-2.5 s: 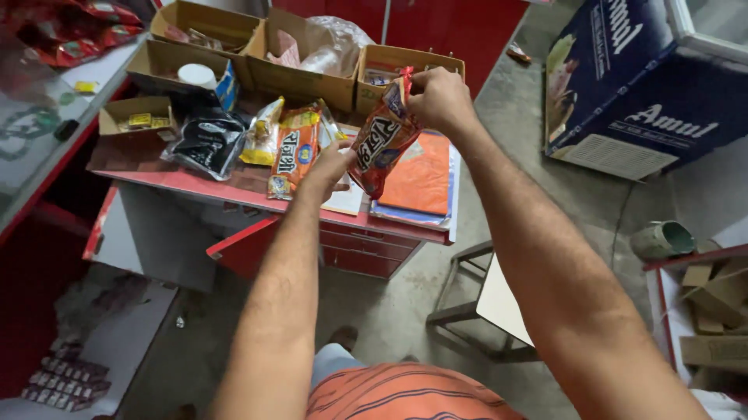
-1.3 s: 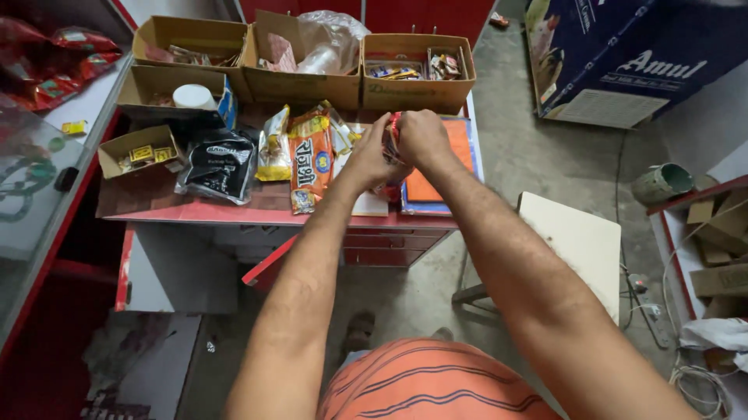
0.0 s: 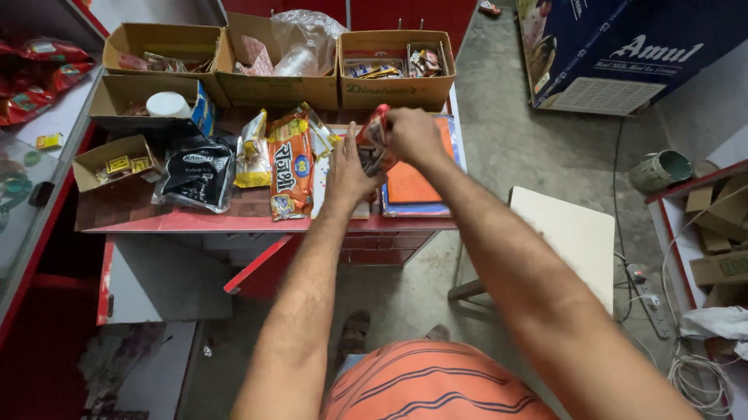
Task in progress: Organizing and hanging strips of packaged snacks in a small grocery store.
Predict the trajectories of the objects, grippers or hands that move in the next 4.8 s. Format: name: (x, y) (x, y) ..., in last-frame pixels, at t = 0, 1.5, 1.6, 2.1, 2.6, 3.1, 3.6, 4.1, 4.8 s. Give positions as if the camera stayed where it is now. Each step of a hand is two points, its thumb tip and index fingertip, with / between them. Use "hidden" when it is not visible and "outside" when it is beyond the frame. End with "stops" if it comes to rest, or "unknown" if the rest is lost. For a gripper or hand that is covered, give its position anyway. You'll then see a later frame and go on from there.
red-orange Rajshree snack bag: (375, 142) (343, 115) (339, 113) (363, 118) (370, 131) (372, 133) (373, 130) (363, 112) (370, 146)
left hand: (386, 180)/(350, 121) (329, 104)/(283, 104) (330, 102)/(283, 104) (325, 107)/(303, 106) (314, 110)/(325, 117) (320, 110)/(332, 118) (346, 132)/(340, 124) (361, 122)/(356, 97) (368, 140)/(369, 126)
right hand: (385, 132)/(387, 125) (380, 169)/(390, 85) (376, 176)/(380, 89) (407, 157)/(406, 99) (413, 174)/(416, 123) (414, 174)/(418, 125) (414, 164)/(425, 124) (380, 132)/(378, 85) (375, 137)/(378, 125)

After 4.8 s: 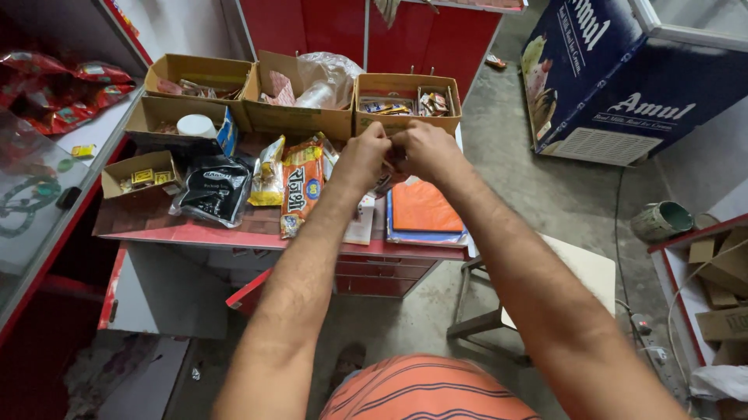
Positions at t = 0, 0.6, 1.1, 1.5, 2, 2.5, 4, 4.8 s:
red-orange Rajshree snack bag: (389, 169) (385, 163) (379, 154) (384, 156) (377, 137) (371, 144) (408, 202) (408, 202)
left hand: (388, 164)/(390, 151) (392, 176)/(372, 113) (369, 195)/(361, 132) (364, 201)/(352, 144) (322, 156)/(329, 157) (305, 154)/(302, 154) (437, 132)/(412, 58) (421, 117)/(420, 62)
right hand: (395, 161)/(398, 150) (400, 157)/(401, 155) (392, 148)/(393, 150) (406, 137)/(410, 133) (428, 108)/(420, 111) (420, 109)/(416, 106) (434, 46)/(445, 48) (429, 125)/(421, 62)

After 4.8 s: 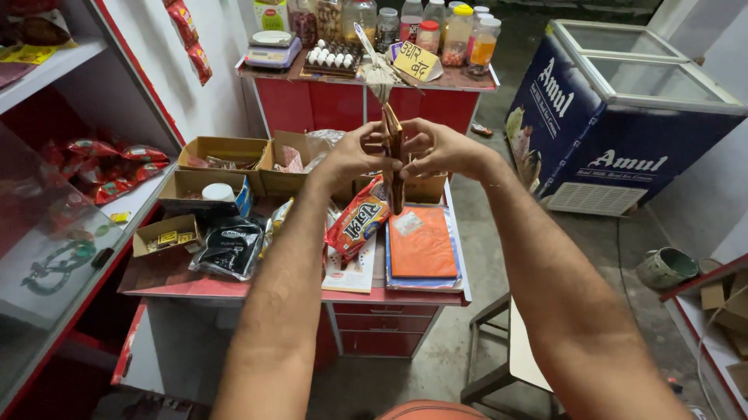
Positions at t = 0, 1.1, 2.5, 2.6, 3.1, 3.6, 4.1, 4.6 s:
long strip of gold and blue sachets: (394, 157) (410, 154) (443, 157) (444, 158) (467, 168) (460, 199) (456, 198) (429, 180)
left hand: (398, 169)/(396, 129) (425, 138)/(411, 96) (489, 53)/(435, 19) (484, 52)/(431, 19) (444, 40)/(366, 8) (467, 147)/(438, 140) (460, 187)/(448, 179) (431, 95)/(426, 98)
right hand: (403, 174)/(395, 129) (446, 165)/(469, 115) (473, 119)/(466, 113) (480, 116)/(474, 108) (480, 88)/(479, 85) (486, 94)/(491, 88) (480, 88)/(500, 73) (452, 143)/(458, 143)

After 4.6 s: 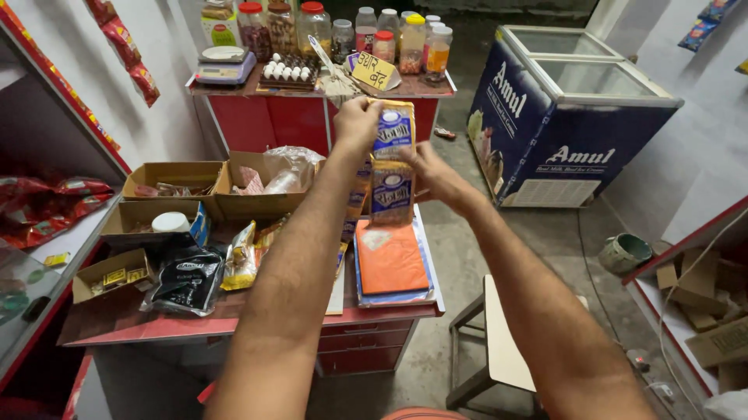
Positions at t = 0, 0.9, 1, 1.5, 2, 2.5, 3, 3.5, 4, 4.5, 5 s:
long strip of gold and blue sachets: (386, 187) (355, 200) (355, 198) (374, 182) (364, 164) (375, 149) (382, 154) (385, 160) (379, 142) (378, 157) (394, 144)
left hand: (381, 103)/(377, 106) (419, 115)/(432, 81) (428, 94)/(437, 75) (419, 71)/(420, 57) (419, 23)/(421, 10) outside outside (443, 50)/(449, 35) outside outside/(411, 18) (430, 54)/(435, 36)
right hand: (403, 149)/(411, 148) (439, 84)/(428, 86) (445, 80)/(431, 89) (431, 41)/(433, 27) (413, 48)/(424, 22) (408, 52)/(402, 46) (443, 2)/(437, 1) outside (441, 37)/(424, 49) (444, 1)/outside outside

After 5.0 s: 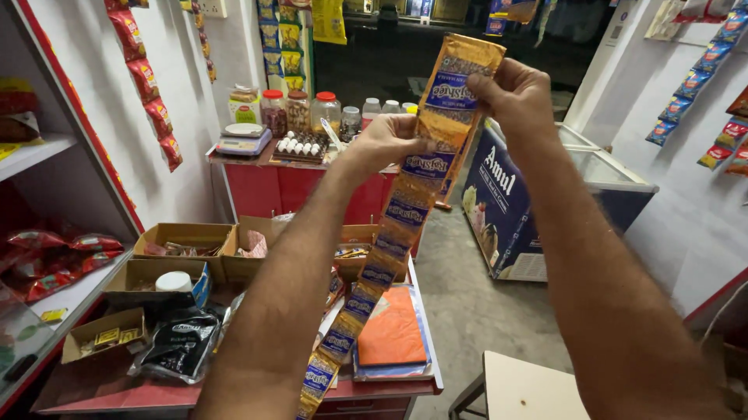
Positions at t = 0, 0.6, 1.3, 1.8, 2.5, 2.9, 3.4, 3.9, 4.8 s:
long strip of gold and blue sachets: (403, 216) (410, 237) (425, 244) (419, 254) (422, 281) (425, 289) (433, 312) (435, 317) (448, 334)
left hand: (434, 146)/(438, 132) (451, 107)/(445, 94) (447, 118)/(439, 107) (447, 131)/(441, 118) (444, 165)/(440, 154) (448, 187)/(445, 177) (449, 227)/(446, 219) (448, 244)/(447, 235) (457, 273)/(452, 265)
right hand: (468, 80)/(469, 69) (497, 82)/(462, 115) (444, 145)/(440, 145) (443, 156)/(436, 156) (442, 185)/(435, 186) (447, 207)/(440, 207) (449, 243)/(443, 245) (449, 259)/(443, 258) (458, 287)/(452, 285)

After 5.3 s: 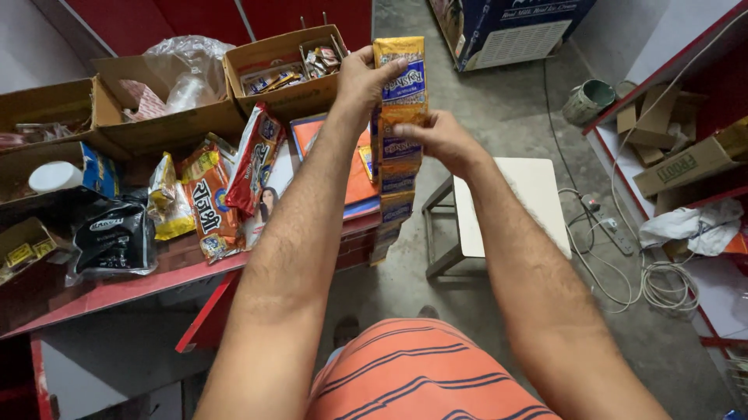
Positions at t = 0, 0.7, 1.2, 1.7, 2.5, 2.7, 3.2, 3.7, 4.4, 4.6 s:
long strip of gold and blue sachets: (399, 149) (429, 158) (432, 154) (432, 142) (430, 150) (447, 127) (470, 99) (468, 70) (454, 95) (449, 99)
left hand: (406, 63)/(400, 55) (435, 79)/(443, 99) (444, 91)/(448, 94) (440, 55)/(442, 56) (426, 20)/(442, 55) (420, 22)/(457, 69) (485, 60)/(488, 46) outside outside outside
right hand: (399, 123)/(395, 120) (439, 75)/(439, 72) (462, 65)/(442, 81) (430, 135)/(423, 129) (435, 106)/(428, 104) (461, 51)/(453, 53) outside (467, 62)/(460, 50) (460, 63)/(452, 56) (455, 65)/(448, 62)

